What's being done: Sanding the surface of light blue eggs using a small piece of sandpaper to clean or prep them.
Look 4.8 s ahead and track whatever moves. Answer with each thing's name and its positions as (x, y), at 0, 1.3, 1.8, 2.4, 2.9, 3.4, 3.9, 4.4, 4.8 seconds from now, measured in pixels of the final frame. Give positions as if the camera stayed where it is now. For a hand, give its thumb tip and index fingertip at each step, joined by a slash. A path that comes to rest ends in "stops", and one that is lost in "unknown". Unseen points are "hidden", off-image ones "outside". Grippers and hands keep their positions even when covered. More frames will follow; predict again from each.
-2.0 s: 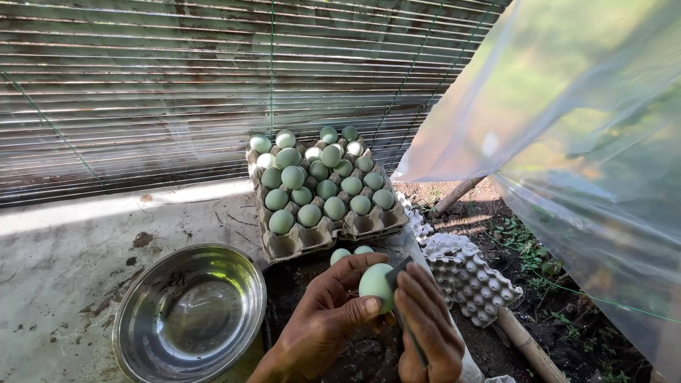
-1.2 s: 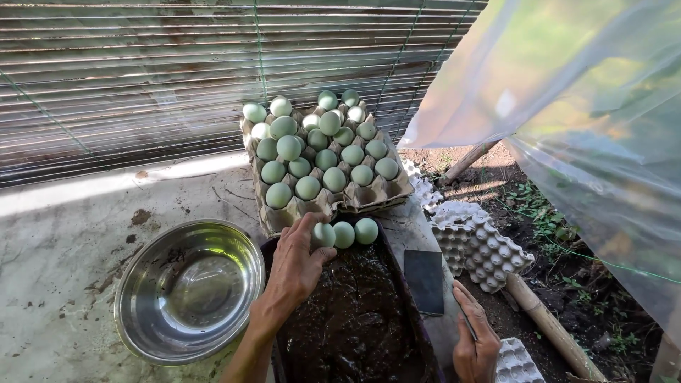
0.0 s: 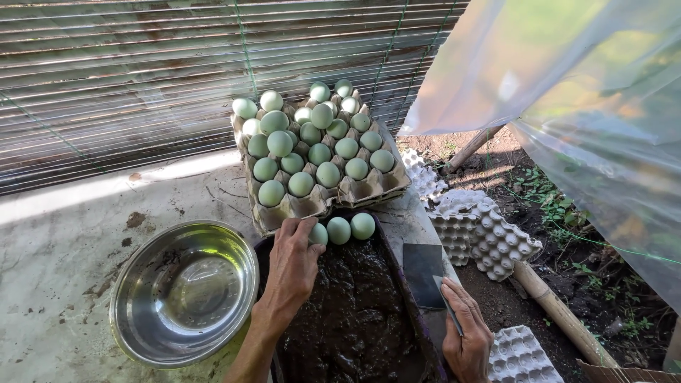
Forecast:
light blue egg: (273, 123) (273, 123) (273, 123) (273, 123) (273, 123) (273, 123) (274, 118) (275, 118) (265, 103)
left hand: (322, 246)/(317, 218) (345, 257)/(332, 220) (353, 271)/(342, 233) (302, 218)/(295, 203) (312, 226)/(309, 212) (282, 163)/(263, 137) (290, 123)/(265, 106) (267, 125)/(269, 123) (267, 99)/(262, 83)
right hand: (449, 309)/(444, 286) (447, 308)/(441, 286) (447, 308)/(442, 286) (445, 308)/(439, 287) (445, 308)/(439, 289) (443, 308)/(437, 289) (434, 314)/(433, 288) stops

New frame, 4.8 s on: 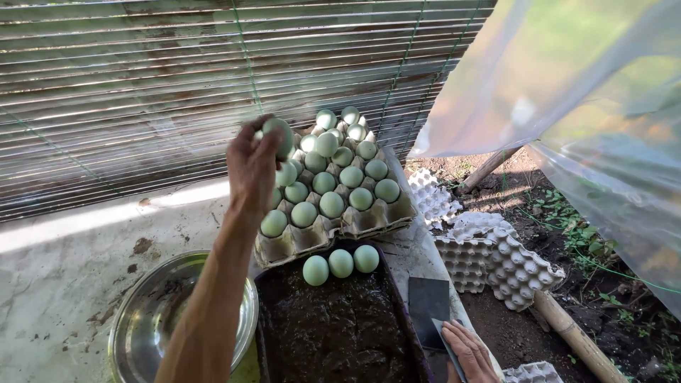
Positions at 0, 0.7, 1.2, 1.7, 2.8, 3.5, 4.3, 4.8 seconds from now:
light blue egg: (277, 137) (300, 320) (307, 332) (307, 339) (336, 345) (328, 350) (317, 353) (337, 349)
small dark sandpaper piece: (448, 347) (457, 343) (476, 334) (464, 325) (383, 328) (373, 332) (369, 338) (375, 336)
left hand: (279, 134)/(275, 117) (313, 291)/(347, 253) (319, 305)/(355, 260) (327, 285)/(358, 295) (343, 291)/(376, 300) (339, 292)/(377, 309) (332, 298)/(371, 314) (349, 297)/(374, 294)
right hand: (446, 355)/(444, 327) (456, 353)/(449, 322) (473, 363)/(477, 323) (467, 376)/(467, 338) (379, 363)/(373, 335) outside/(362, 353) outside/(352, 364) (373, 367)/(368, 345)

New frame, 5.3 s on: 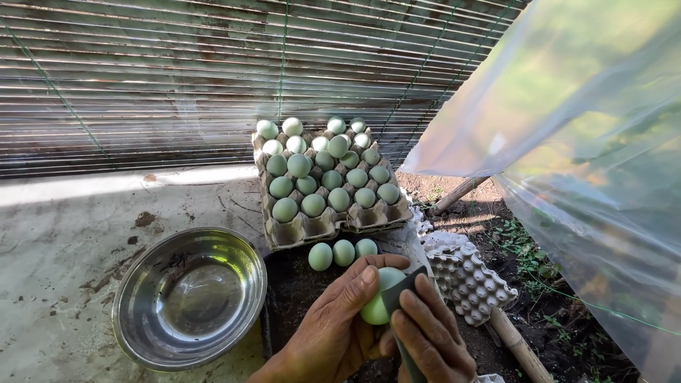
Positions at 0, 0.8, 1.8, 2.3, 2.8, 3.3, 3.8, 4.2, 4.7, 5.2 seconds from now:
light blue egg: (381, 295) (379, 291) (387, 282) (394, 292) (389, 295) (391, 283) (386, 288) (388, 292) stops
small dark sandpaper piece: (400, 303) (392, 300) (400, 302) (410, 303) (420, 299) (415, 295) (415, 299) (426, 296) (418, 299) (422, 294)
left hand: (370, 268)/(405, 265) (371, 263)/(400, 273) (378, 271)/(400, 256) (384, 281)/(407, 257) (378, 280)/(390, 265) (376, 268)/(398, 241) (389, 288)/(396, 266) (390, 294)/(392, 274) (395, 299)/(394, 275) (397, 301)/(406, 273)
right hand: (396, 337)/(395, 318) (404, 350)/(385, 321) (411, 347)/(394, 320) (410, 337)/(406, 318) (417, 324)/(425, 303) (417, 322)/(413, 299) (409, 324)/(408, 312) (422, 318)/(417, 303) (405, 329)/(408, 316) (426, 326)/(418, 295)

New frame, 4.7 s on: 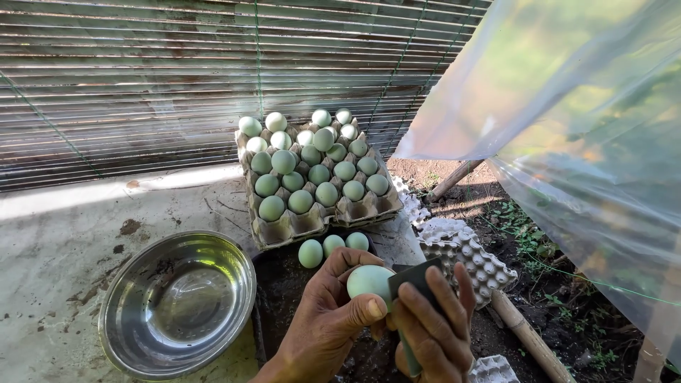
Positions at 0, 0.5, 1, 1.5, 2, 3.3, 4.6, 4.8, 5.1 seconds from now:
small dark sandpaper piece: (405, 293) (409, 287) (412, 288) (404, 295) (399, 296) (422, 286) (405, 294) (400, 295) (403, 287)
left hand: (378, 295)/(380, 269) (381, 297)/(392, 267) (382, 293)/(396, 273) (376, 294)/(395, 269) (368, 276)/(394, 260) (372, 276)/(391, 255) (381, 307)/(395, 266) stops
right hand: (393, 323)/(395, 310) (414, 319)/(404, 288) (406, 308)/(410, 294) (403, 336)/(396, 312) (406, 332)/(392, 310) (416, 301)/(425, 281) (406, 322)/(403, 305) (404, 337)/(396, 313) (405, 321)/(401, 297)

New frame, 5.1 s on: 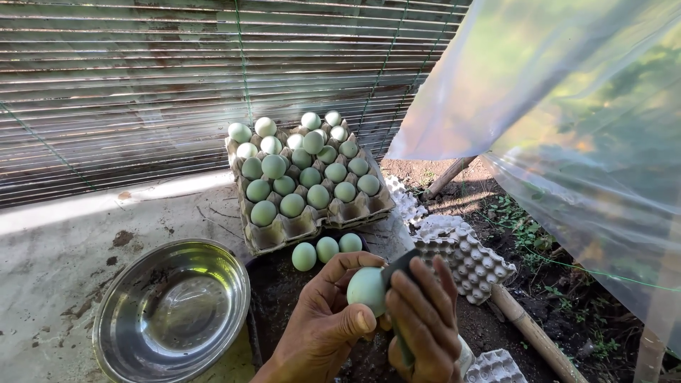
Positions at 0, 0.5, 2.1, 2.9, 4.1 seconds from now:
light blue egg: (368, 292) (371, 289) (359, 295) (348, 364) (347, 371)
small dark sandpaper piece: (393, 286) (399, 285) outside (378, 348) (369, 364)
left hand: (368, 306)/(380, 263) (358, 293)/(379, 261) (343, 299)/(367, 258) (344, 382)/(352, 325) outside/(355, 330)
right hand: (395, 320)/(390, 296) (401, 318)/(395, 292) outside/(515, 359) (384, 380)/(376, 355) outside/(369, 373)

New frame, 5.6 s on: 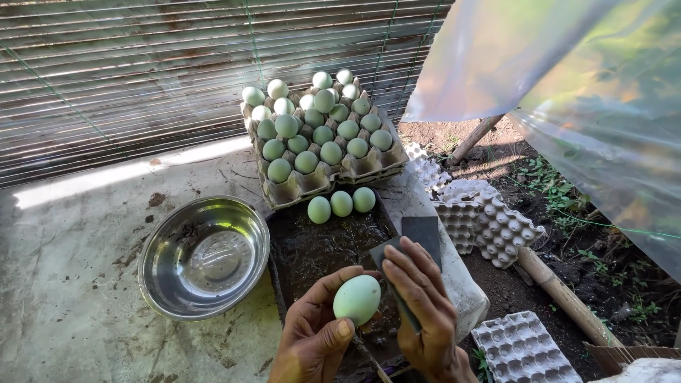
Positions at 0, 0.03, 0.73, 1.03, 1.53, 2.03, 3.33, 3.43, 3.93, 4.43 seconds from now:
small dark sandpaper piece: (390, 274) (393, 274) (380, 287) (381, 283) (378, 272) (370, 288) (377, 274) (370, 281) (367, 272) (364, 290)
left hand: (349, 318)/(357, 270) (350, 317)/(357, 269) (362, 319)/(359, 265) (363, 320)/(361, 262) (366, 318)/(354, 275) (347, 307)/(361, 270) (334, 287)/(360, 273) (353, 316)/(357, 271) (360, 329)/(366, 272) (354, 322)/(358, 280)
right hand: (396, 292)/(386, 273) (399, 294)/(387, 275) (391, 320)/(378, 294) (395, 315)/(379, 289) (387, 295)/(379, 273) (384, 313)/(374, 292) (386, 293)/(373, 269) (383, 307)/(367, 285) (384, 299)/(367, 275) (395, 328)/(368, 300)

